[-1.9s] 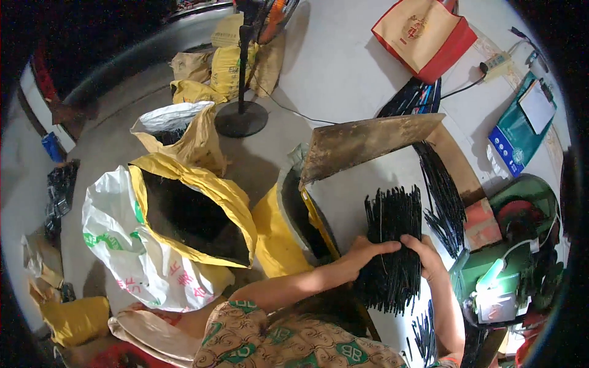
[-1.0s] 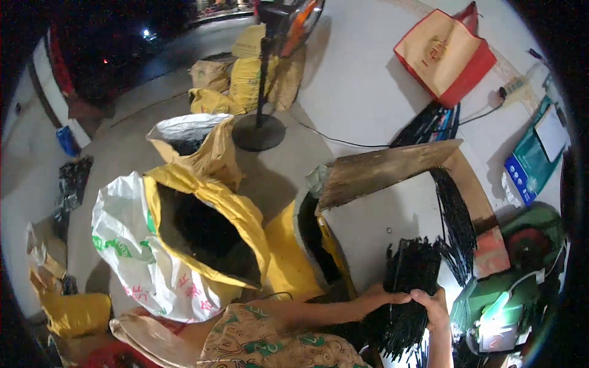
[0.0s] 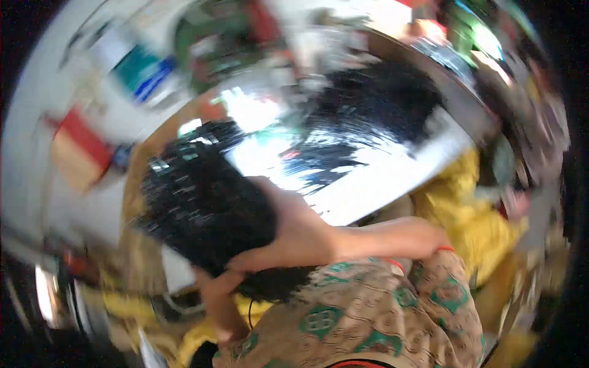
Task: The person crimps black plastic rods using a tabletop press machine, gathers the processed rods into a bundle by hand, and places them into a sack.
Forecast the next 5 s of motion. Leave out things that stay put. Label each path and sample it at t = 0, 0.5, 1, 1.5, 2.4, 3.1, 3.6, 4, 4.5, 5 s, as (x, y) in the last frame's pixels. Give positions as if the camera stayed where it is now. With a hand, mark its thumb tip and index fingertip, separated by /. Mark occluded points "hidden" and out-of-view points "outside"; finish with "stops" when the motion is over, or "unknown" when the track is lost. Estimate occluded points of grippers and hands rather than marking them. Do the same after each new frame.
bundle of black plastic rods: (219, 213) (407, 155) (450, 133) (458, 117) (479, 120) (522, 168) (542, 288) hidden hidden outside
left hand: (245, 268)/(215, 226) (408, 160)/(400, 139) (457, 126)/(449, 128) (456, 112)/(442, 111) (477, 117)/(473, 115) (520, 163)/(516, 164) (547, 281)/(541, 275) unknown
right hand: (245, 263)/(245, 188) (415, 158)/(411, 152) (460, 132)/(451, 135) (474, 109)/(465, 122) (487, 110)/(494, 125) (531, 163)/(528, 179) unknown

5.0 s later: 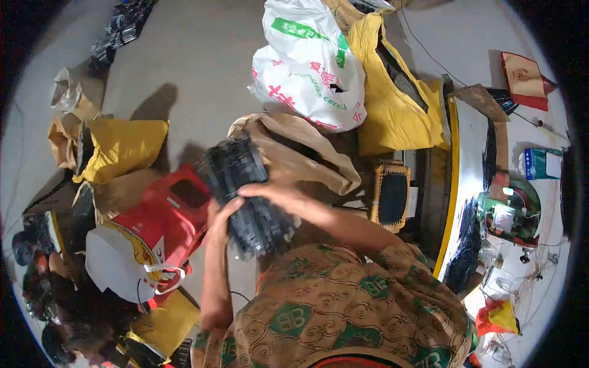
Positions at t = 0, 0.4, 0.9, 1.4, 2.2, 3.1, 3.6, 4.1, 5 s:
bundle of black plastic rods: (247, 196) (302, 155) (304, 153) (293, 166) (279, 180) (283, 169) (280, 169) (267, 199) (284, 211)
left hand: (237, 203)/(231, 186) (302, 157)/(289, 148) (302, 157)/(295, 152) (293, 170)/(285, 163) (280, 192)/(273, 184) (285, 176)/(277, 168) (280, 175)/(272, 168) (275, 205)/(263, 200) (290, 198)/(283, 199)
right hand: (243, 193)/(240, 179) (304, 152)/(302, 129) (303, 148)/(297, 133) (296, 165)/(290, 150) (281, 180)/(274, 163) (293, 168)/(285, 158) (287, 166)/(280, 156) (279, 200)/(269, 187) (296, 203)/(286, 210)

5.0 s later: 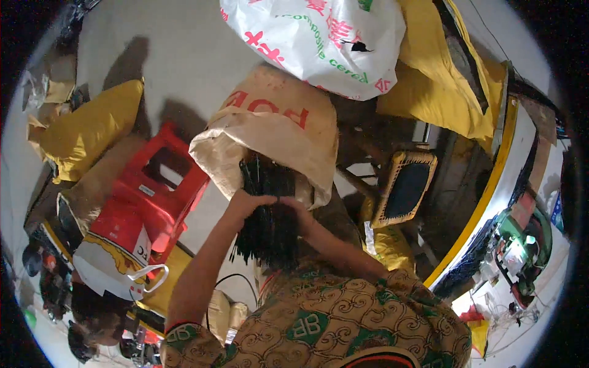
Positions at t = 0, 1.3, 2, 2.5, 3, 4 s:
bundle of black plastic rods: (269, 210) (301, 171) hidden hidden hidden (293, 109)
brown paper sack with red lettering: (267, 133) (267, 133) (267, 133) (267, 133) (267, 133) (292, 137)
left hand: (275, 200)/(269, 192) (305, 143)/(297, 135) (333, 116)/(330, 104) (333, 159)/(332, 149) (303, 230)/(301, 226) (261, 193)/(263, 202)

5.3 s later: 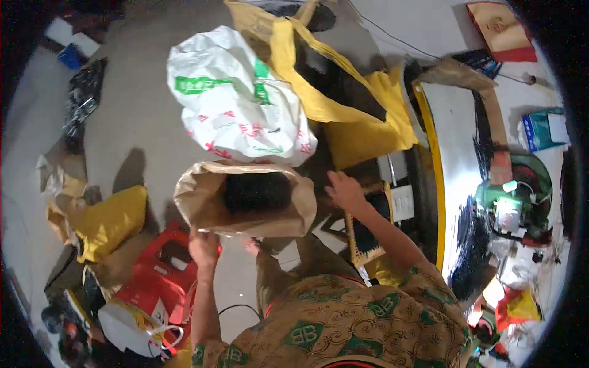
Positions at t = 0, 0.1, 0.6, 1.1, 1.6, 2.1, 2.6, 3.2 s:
left hand: (210, 230)/(198, 223) (223, 230)/(210, 220) (198, 211)/(195, 196) (196, 231)/(195, 222) (272, 229)/(268, 224) (315, 225)/(311, 206) (346, 215)/(345, 201) (384, 111)/(389, 108)
right hand: (325, 189)/(328, 175) (346, 201)/(349, 188) (350, 287)/(352, 282) (337, 278)/(341, 275) (376, 270)/(378, 267) (433, 253)/(433, 253) (432, 246)/(431, 245) (402, 129)/(406, 118)

